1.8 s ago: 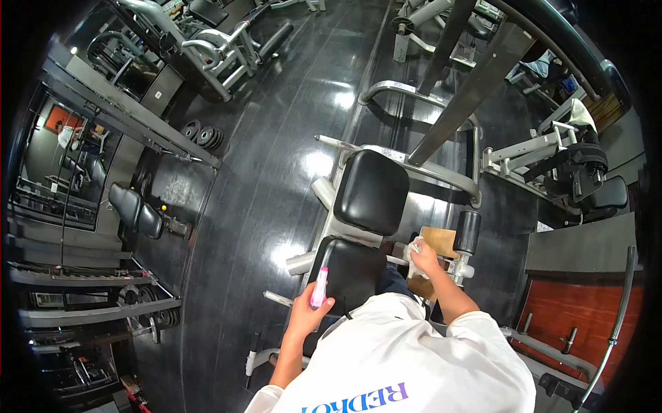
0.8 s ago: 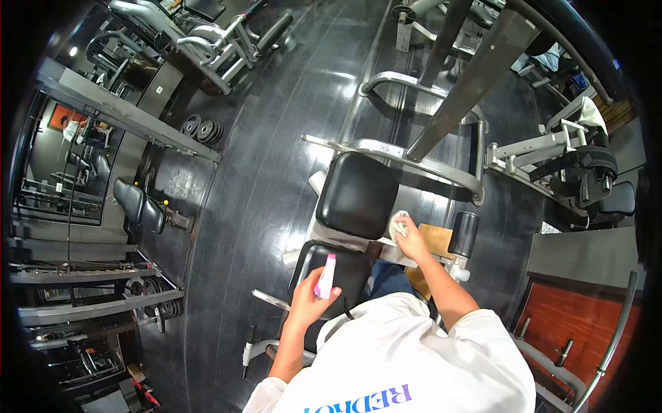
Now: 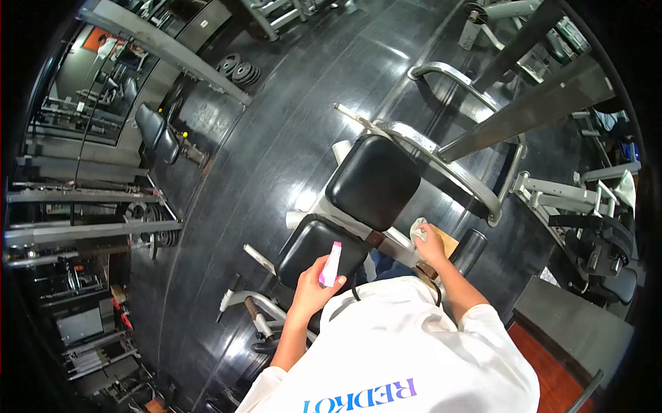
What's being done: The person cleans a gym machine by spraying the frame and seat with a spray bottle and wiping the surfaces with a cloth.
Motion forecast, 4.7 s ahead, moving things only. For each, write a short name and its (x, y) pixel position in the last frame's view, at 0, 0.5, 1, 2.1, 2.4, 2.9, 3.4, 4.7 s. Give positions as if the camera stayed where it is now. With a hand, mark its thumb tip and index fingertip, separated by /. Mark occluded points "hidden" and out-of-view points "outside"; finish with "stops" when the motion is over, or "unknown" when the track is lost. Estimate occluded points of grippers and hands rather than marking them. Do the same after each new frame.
pink and white spray bottle: (331, 265) (346, 265) (361, 256) (347, 254) (355, 242) (356, 232) (314, 245) (340, 255)
off-white cleaning cloth: (418, 230) (387, 177) (403, 195) (352, 172) (359, 177) (414, 156) (343, 223) (340, 196)
left hand: (343, 275)/(334, 255) (362, 276)/(347, 256) (376, 265)/(363, 246) (364, 263)/(347, 247) (371, 252)/(356, 233) (369, 243)/(358, 222) (331, 253)/(321, 233) (357, 265)/(344, 246)
right hand: (414, 235)/(416, 225) (388, 178)/(386, 163) (401, 190)/(401, 177) (339, 189)/(325, 181) (363, 181)/(352, 168) (408, 151)/(420, 137) (340, 221)/(341, 209) (349, 209)/(337, 197)

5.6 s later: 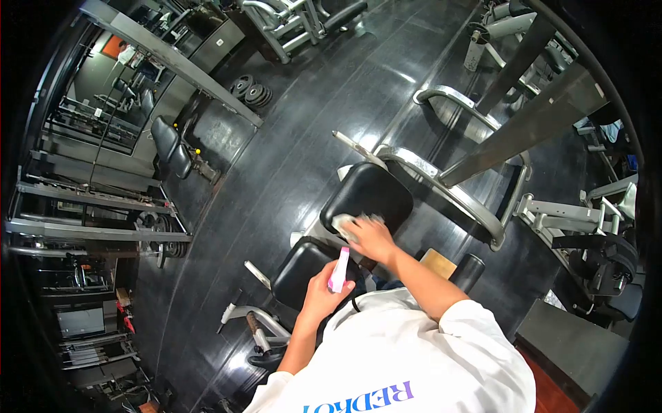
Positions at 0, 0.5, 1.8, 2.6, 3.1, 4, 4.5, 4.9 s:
pink and white spray bottle: (338, 271) (339, 271) (314, 263) (284, 263) (271, 270) (309, 274) (308, 280) (318, 278)
off-white cleaning cloth: (349, 224) (374, 210) (358, 208) (378, 231) (343, 191) (402, 243) (351, 163) (399, 218)
left hand: (353, 282)/(342, 261) (351, 282)/(340, 264) (326, 276)/(321, 255) (292, 276)/(293, 257) (281, 285)/(281, 267) (319, 289)/(318, 267) (322, 291)/(315, 272) (332, 286)/(324, 269)
right hand: (353, 240)/(346, 222) (375, 216)/(376, 201) (358, 210)/(358, 194) (377, 233)/(388, 221) (343, 195)/(351, 174) (402, 240)/(408, 228) (351, 172)/(354, 152) (401, 230)/(400, 215)

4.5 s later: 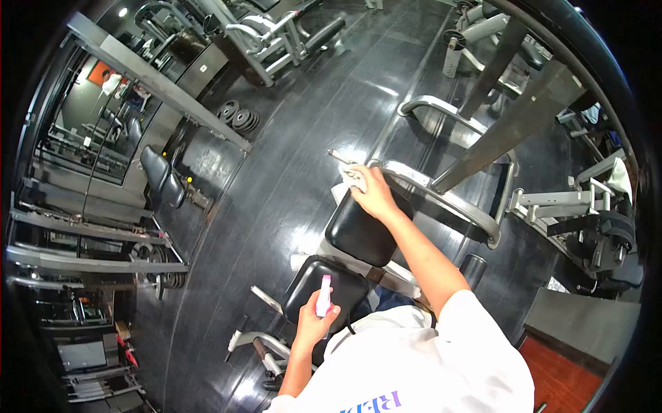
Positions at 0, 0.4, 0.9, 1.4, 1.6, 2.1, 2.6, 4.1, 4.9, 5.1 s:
pink and white spray bottle: (324, 296) (333, 294) (363, 259) (354, 275) (358, 268) (369, 251) (350, 267) (361, 270) (351, 293) (363, 286)
off-white cleaning cloth: (354, 179) (402, 228) (402, 213) (386, 209) (414, 239) (397, 200) (396, 215) (372, 164) (407, 200) (421, 253)
left hand: (339, 305)/(330, 288) (349, 300)/(338, 284) (375, 270)/(366, 250) (368, 285)/(358, 267) (373, 278)/(362, 261) (382, 265)/(371, 246) (362, 278)/(355, 259) (375, 280)/(363, 262) (367, 301)/(353, 287) (378, 296)/(364, 280)
right hand: (355, 188)/(356, 168) (405, 239)/(403, 225) (401, 214)/(402, 199) (390, 220)/(387, 206) (417, 243)/(415, 231) (400, 207)/(399, 191) (402, 229)/(395, 211) (377, 173)/(372, 154) (404, 193)/(405, 187) (417, 236)/(418, 233)

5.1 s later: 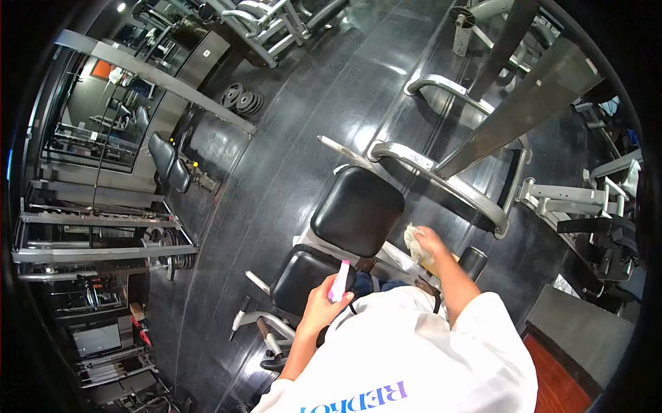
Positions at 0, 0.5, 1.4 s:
off-white cleaning cloth: (415, 244) (404, 215) (386, 256)
right hand: (411, 227)/(413, 222) (406, 207)/(408, 201) (392, 227)/(392, 230)

